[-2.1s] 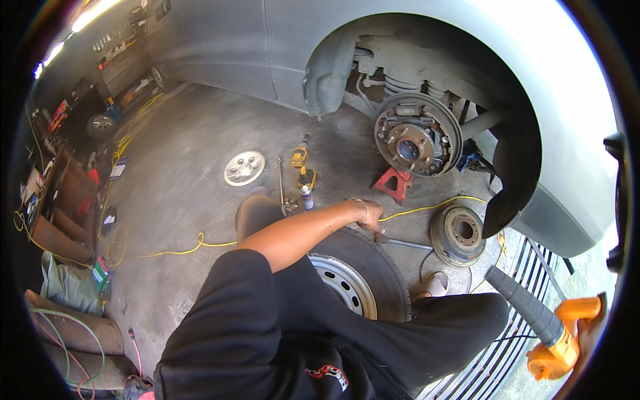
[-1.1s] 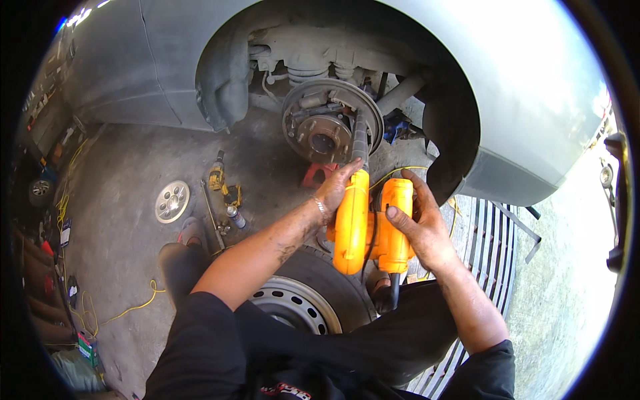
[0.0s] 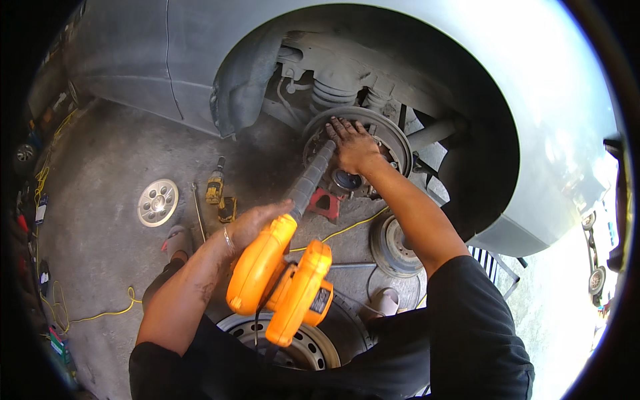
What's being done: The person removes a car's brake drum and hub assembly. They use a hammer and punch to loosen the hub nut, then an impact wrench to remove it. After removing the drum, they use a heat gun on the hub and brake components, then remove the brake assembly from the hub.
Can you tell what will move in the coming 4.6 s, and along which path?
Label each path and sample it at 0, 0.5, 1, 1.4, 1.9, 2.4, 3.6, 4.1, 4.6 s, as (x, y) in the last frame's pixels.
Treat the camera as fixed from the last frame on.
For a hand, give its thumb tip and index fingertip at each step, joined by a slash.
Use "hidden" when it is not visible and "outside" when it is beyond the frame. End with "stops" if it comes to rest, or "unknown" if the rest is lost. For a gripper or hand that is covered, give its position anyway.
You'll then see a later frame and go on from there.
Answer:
orange electric blower with black nozzle: (278, 275) (276, 279) (273, 277) (275, 281) (278, 280) (278, 283) (279, 285) (276, 292) (280, 291)
left hand: (290, 200)/(292, 225) (288, 207)/(290, 231) (284, 204)/(287, 232) (287, 209)/(288, 239) (289, 211)/(290, 235) (289, 213)/(289, 238) (298, 216)/(299, 237) (293, 222)/(292, 241) (300, 223)/(298, 242)
right hand: (331, 151)/(332, 123) (333, 150)/(339, 125) (337, 151)/(334, 122) (327, 148)/(329, 123) (350, 151)/(353, 120) (351, 170)/(345, 138) (323, 140)/(311, 122) (350, 127)/(339, 115) (347, 143)/(332, 123)

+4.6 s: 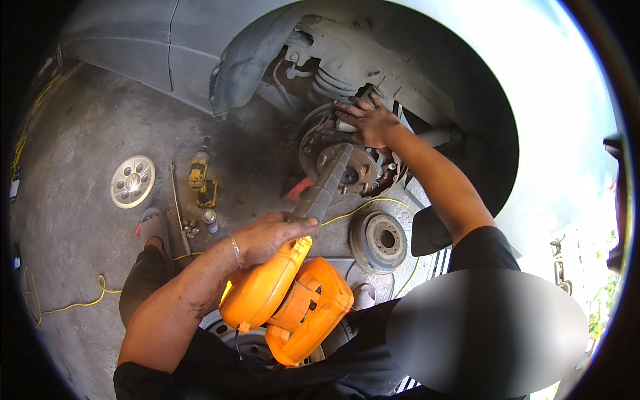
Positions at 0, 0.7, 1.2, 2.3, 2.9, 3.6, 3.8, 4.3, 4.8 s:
orange electric blower with black nozzle: (283, 290) (292, 279) (304, 283) (316, 301) (304, 302) (297, 273) (306, 257) (364, 257) (384, 279)
left hand: (321, 223)/(308, 240) (320, 211)/(313, 228) (329, 215)/(319, 237) (332, 246)/(325, 261) (316, 240)/(314, 259) (294, 212)/(294, 229) (298, 190)/(305, 210) (345, 182)/(352, 205) (316, 111)/(319, 110)
right hand: (352, 139)/(339, 116) (376, 158)/(384, 132) (364, 143)/(383, 124) (376, 188)/(365, 185) (372, 194)/(355, 185) (367, 168)/(361, 159) (337, 198)/(317, 197) (392, 294)/(397, 249) (418, 321)/(411, 275)

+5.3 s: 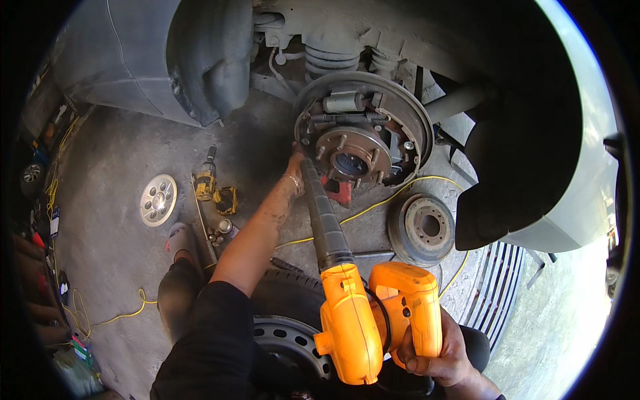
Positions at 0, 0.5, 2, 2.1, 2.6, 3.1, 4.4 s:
orange electric blower with black nozzle: (368, 312) (367, 309) (363, 299) (364, 300) (368, 305) (379, 324) (433, 339)
left hand: (294, 139)/(307, 149) (295, 138)/(304, 132) (303, 159)/(327, 152) (303, 159)/(329, 155) (314, 95)/(309, 110) (397, 109)/(362, 94) (385, 177)/(386, 166)
right hand: (405, 367)/(408, 304) (400, 362)/(404, 305) (391, 341)/(399, 298) (393, 340)/(401, 297) (395, 353)/(403, 299) (399, 369)/(402, 313) (435, 371)/(442, 328)

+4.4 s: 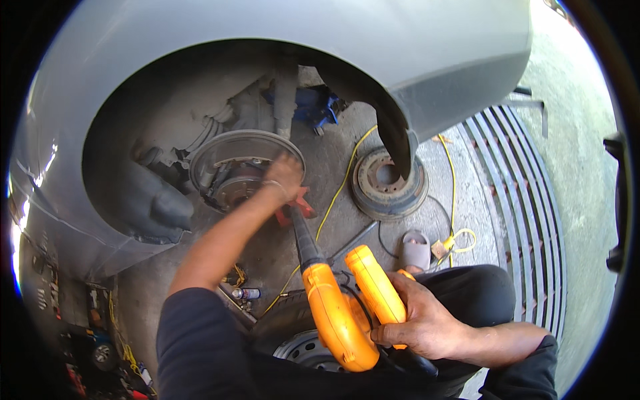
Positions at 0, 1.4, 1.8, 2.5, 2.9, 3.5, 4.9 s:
orange electric blower with black nozzle: (348, 305) (346, 317) (306, 322) (281, 313) (290, 309) (288, 315) (348, 292)
left hand: (295, 181)/(293, 172) (233, 177)/(221, 150) (209, 181)/(201, 173) (233, 216)/(253, 202) (231, 212)/(244, 201) (219, 174)/(204, 168) (311, 190)/(283, 172)
right hand: (370, 338)/(367, 287) (388, 358)/(374, 290) (353, 361)/(332, 297) (314, 350)/(310, 290) (319, 345)/(312, 289) (317, 345)/(316, 293) (386, 304)/(391, 263)

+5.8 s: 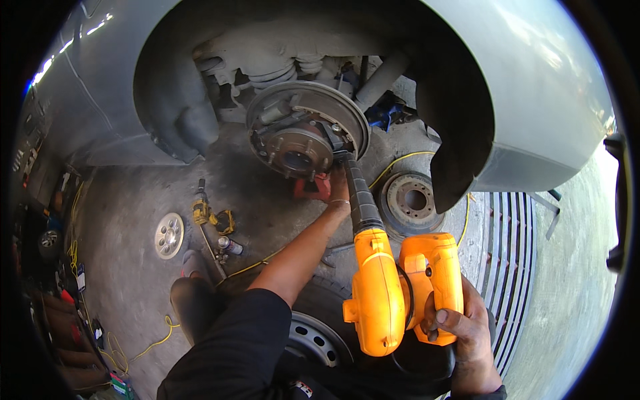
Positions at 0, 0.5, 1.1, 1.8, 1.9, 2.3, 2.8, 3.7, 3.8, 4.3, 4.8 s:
orange electric blower with black nozzle: (395, 285) (368, 308) (349, 299) (346, 299) (346, 300) (346, 297) (341, 290) (394, 307) (392, 310) (323, 316) (327, 314)
left hand: (357, 175)/(349, 162) (290, 206)/(295, 187) (306, 193)/(304, 173) (308, 197)/(311, 174) (301, 196)/(306, 175) (309, 197)/(308, 175) (262, 190)/(257, 181) (274, 155)/(273, 158) (271, 178)/(274, 187) (283, 237)/(303, 254) (301, 247)/(311, 253)
right hand: (437, 317)/(435, 274) (418, 330)/(415, 288) (385, 326)/(393, 283) (384, 327)/(390, 283) (382, 327)/(388, 284) (383, 329)/(388, 284) (385, 319)/(385, 274) (402, 342)/(400, 292) (400, 343)/(397, 294) (346, 332)/(344, 306) (364, 309)/(357, 297)

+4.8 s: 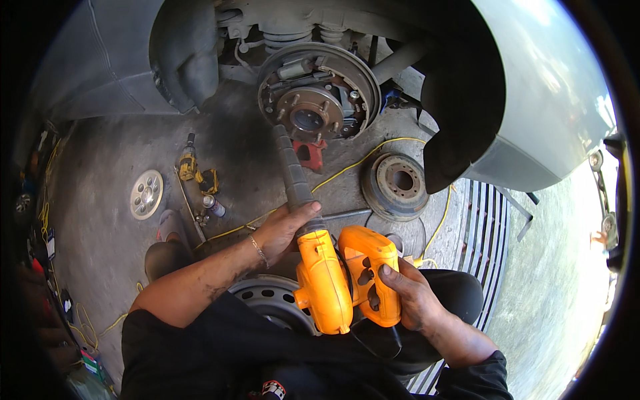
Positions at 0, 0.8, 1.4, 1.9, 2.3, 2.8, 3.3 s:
orange electric blower with black nozzle: (338, 273) (358, 254) (358, 260) (355, 255) (414, 255) (483, 249) (485, 284)
left hand: (316, 202)/(319, 211) (351, 252)/(352, 196) (341, 262)/(330, 202) (329, 259)/(322, 196) (347, 232)/(336, 193) (288, 204)/(283, 178) (319, 162)/(343, 128)
right hand: (384, 265)/(369, 256) (417, 252)/(398, 242) (404, 256)/(388, 245) (377, 264)/(371, 245) (429, 248)/(414, 250) (514, 260)/(506, 255) (491, 287)/(489, 288)

